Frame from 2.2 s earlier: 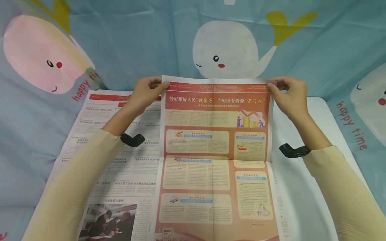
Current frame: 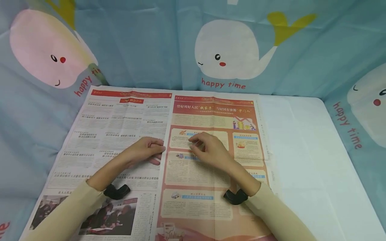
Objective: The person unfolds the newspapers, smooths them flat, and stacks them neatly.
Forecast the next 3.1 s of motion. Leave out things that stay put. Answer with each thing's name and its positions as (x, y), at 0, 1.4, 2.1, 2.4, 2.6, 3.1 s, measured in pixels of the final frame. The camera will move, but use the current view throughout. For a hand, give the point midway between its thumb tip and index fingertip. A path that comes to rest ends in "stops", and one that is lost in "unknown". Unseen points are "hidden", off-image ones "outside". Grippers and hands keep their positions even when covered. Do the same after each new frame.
right hand: (185, 146) (164, 146) (166, 136) (165, 143) (164, 149) (166, 151)

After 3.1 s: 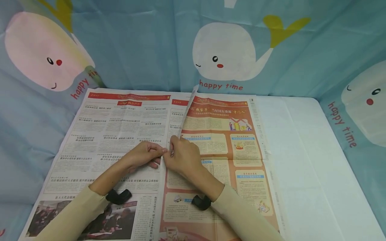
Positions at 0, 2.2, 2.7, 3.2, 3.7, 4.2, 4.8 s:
newspaper with red masthead: (215, 159) (239, 159) (239, 158) (227, 162) (216, 162) (214, 161) (213, 162)
left hand: (162, 155) (128, 156) (125, 154) (110, 152) (96, 150) stops

